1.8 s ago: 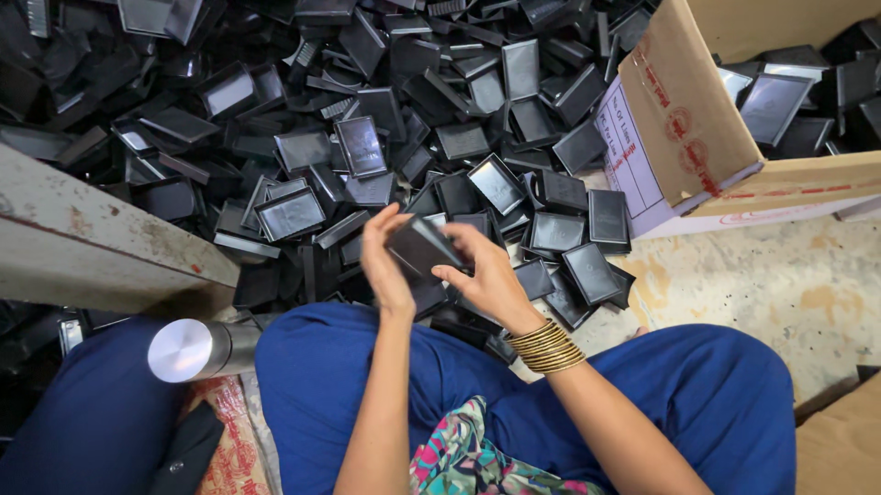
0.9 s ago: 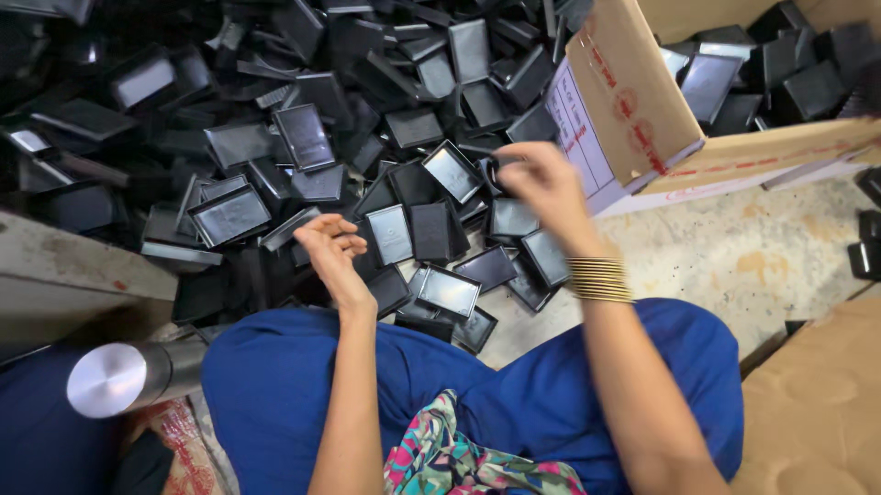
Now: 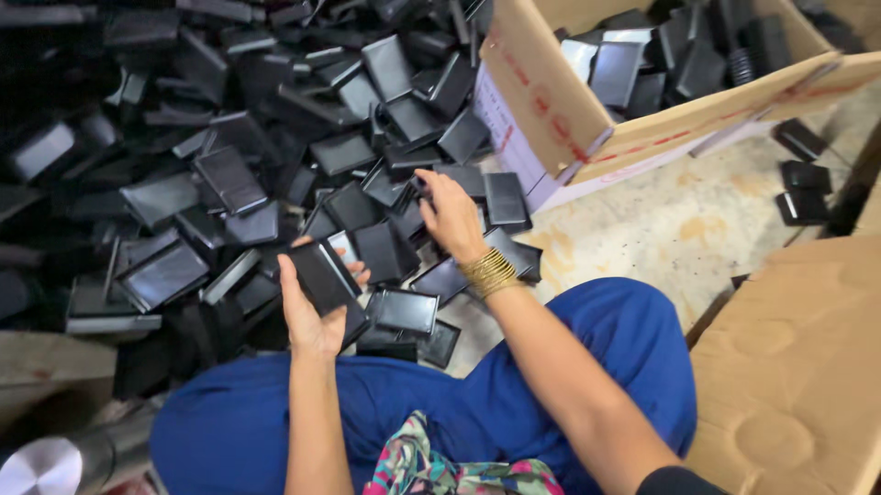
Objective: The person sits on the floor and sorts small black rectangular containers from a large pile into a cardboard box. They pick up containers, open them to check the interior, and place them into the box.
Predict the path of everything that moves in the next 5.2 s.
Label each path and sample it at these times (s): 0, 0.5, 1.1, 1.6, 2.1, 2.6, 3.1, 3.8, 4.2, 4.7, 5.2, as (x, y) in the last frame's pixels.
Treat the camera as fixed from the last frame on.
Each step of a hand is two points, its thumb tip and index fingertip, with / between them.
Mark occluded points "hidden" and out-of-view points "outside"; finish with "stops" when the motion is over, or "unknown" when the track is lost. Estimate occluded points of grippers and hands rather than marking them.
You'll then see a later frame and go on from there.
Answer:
black plastic case base: (328, 286) (338, 281) (323, 277) (323, 275) (324, 271) (303, 314) (536, 64) hidden hidden hidden hidden
black plastic case lid: (424, 193) (345, 252) (338, 253) (336, 267) (330, 268) (307, 309) (536, 64) hidden hidden hidden hidden
black rectangular case half: (505, 199) (505, 199) (505, 199) (505, 199) (505, 199) (505, 199) (505, 199) (460, 169) (465, 150) stops
glossy black case half: (440, 234) (440, 234) (440, 234) (440, 234) (440, 234) (440, 234) (440, 234) (440, 234) (440, 234) (401, 210) (405, 203)
black plastic case base: hidden hidden hidden hidden hidden hidden hidden hidden hidden (363, 252) (334, 262)
left hand: (278, 260)/(306, 236) (330, 264)/(339, 245) (299, 257)/(316, 230) (293, 260)/(308, 232) (283, 269)/(298, 234) (219, 290)/(279, 306) (233, 286)/(276, 253) (334, 256)/(346, 260) (340, 259)/(351, 262) (385, 267)/(346, 236) (310, 257)/(361, 256)
right hand: (419, 200)/(421, 164) (356, 263)/(363, 237) (345, 287)/(348, 233) (334, 301)/(333, 233) (331, 307)/(322, 245) (324, 339)/(311, 300) (501, 162)/(491, 153) (463, 201)/(480, 173) (451, 189)/(472, 161) (414, 206)/(421, 191) (422, 204)/(425, 198)

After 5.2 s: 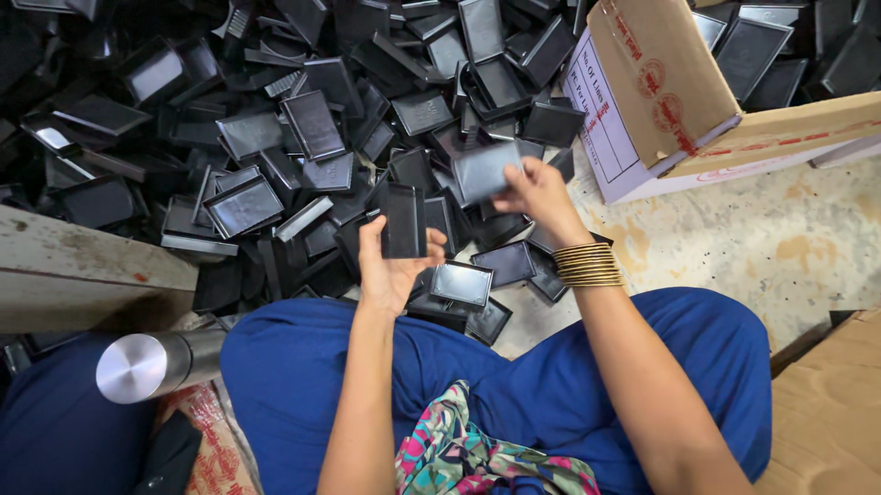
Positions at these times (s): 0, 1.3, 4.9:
glossy black case half: (486, 172) (504, 195) hidden
left hand: (381, 213)/(429, 220) (354, 213)/(382, 188) unknown
right hand: (497, 176)/(501, 171) (475, 246)/(505, 202) unknown

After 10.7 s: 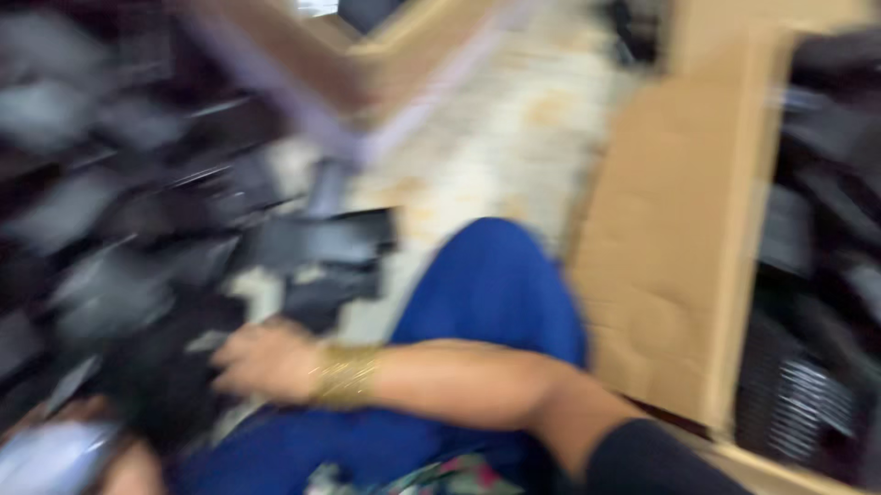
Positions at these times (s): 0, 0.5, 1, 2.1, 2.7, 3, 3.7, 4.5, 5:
black plastic case base: (58, 458) (108, 409) (69, 435) (174, 380) (114, 381) (128, 389) (150, 369) hidden hidden
black embossed case lid: hidden hidden hidden (132, 307) (134, 406) (153, 346) (156, 353) hidden hidden
left hand: outside outside/(28, 363) outside (43, 377)/(71, 316) (50, 416)/(87, 365) (12, 433)/(71, 351) (74, 381)/(128, 322) unknown
right hand: (214, 378)/(213, 370) (249, 263)/(238, 246) (241, 384)/(226, 365) (157, 268)/(156, 243) (170, 438)/(115, 386) (164, 339)/(156, 316) (161, 408)/(119, 330) unknown

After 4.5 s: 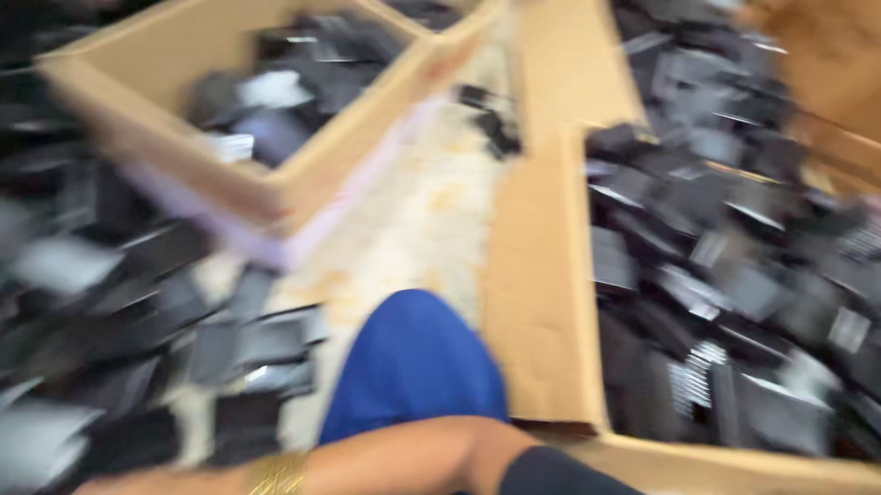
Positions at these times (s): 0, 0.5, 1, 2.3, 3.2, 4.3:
black plastic case base: hidden hidden hidden outside (55, 486) outside
black plastic case lid: hidden hidden hidden (47, 346) outside outside

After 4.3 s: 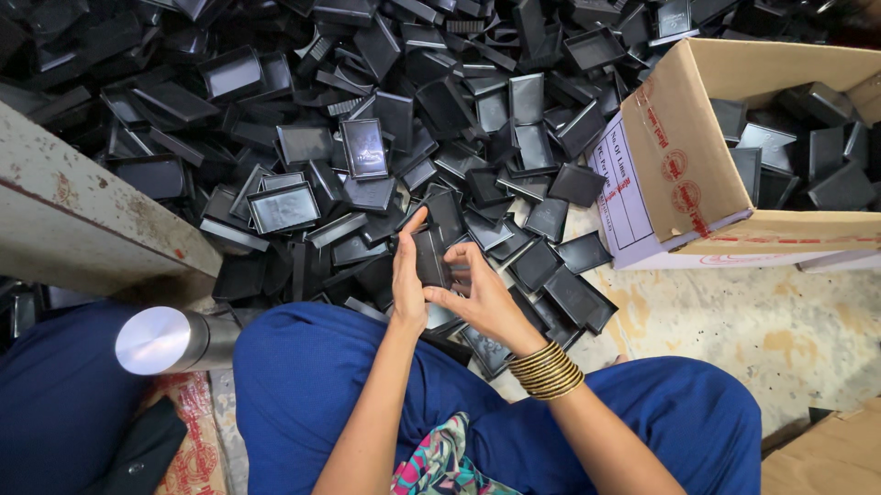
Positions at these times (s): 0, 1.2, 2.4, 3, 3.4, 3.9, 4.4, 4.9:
black plastic case base: hidden hidden hidden (457, 272) (434, 305) (424, 297) (389, 249) (438, 256)
black plastic case lid: hidden hidden hidden hidden (484, 261) (449, 291) (449, 256) (456, 243)
left hand: (398, 234)/(423, 212) (410, 232)/(418, 266) (474, 289)/(464, 286) (462, 262)/(448, 232) (425, 249)/(455, 259) (393, 238)/(438, 252) (374, 240)/(381, 226) (418, 241)/(433, 218)
right hand: (428, 291)/(447, 258) (517, 244)/(527, 227) (507, 270)/(534, 220) (522, 245)/(527, 237) (510, 263)/(517, 261) (428, 338)/(432, 276) (468, 263)/(474, 232) (458, 274)/(473, 235)

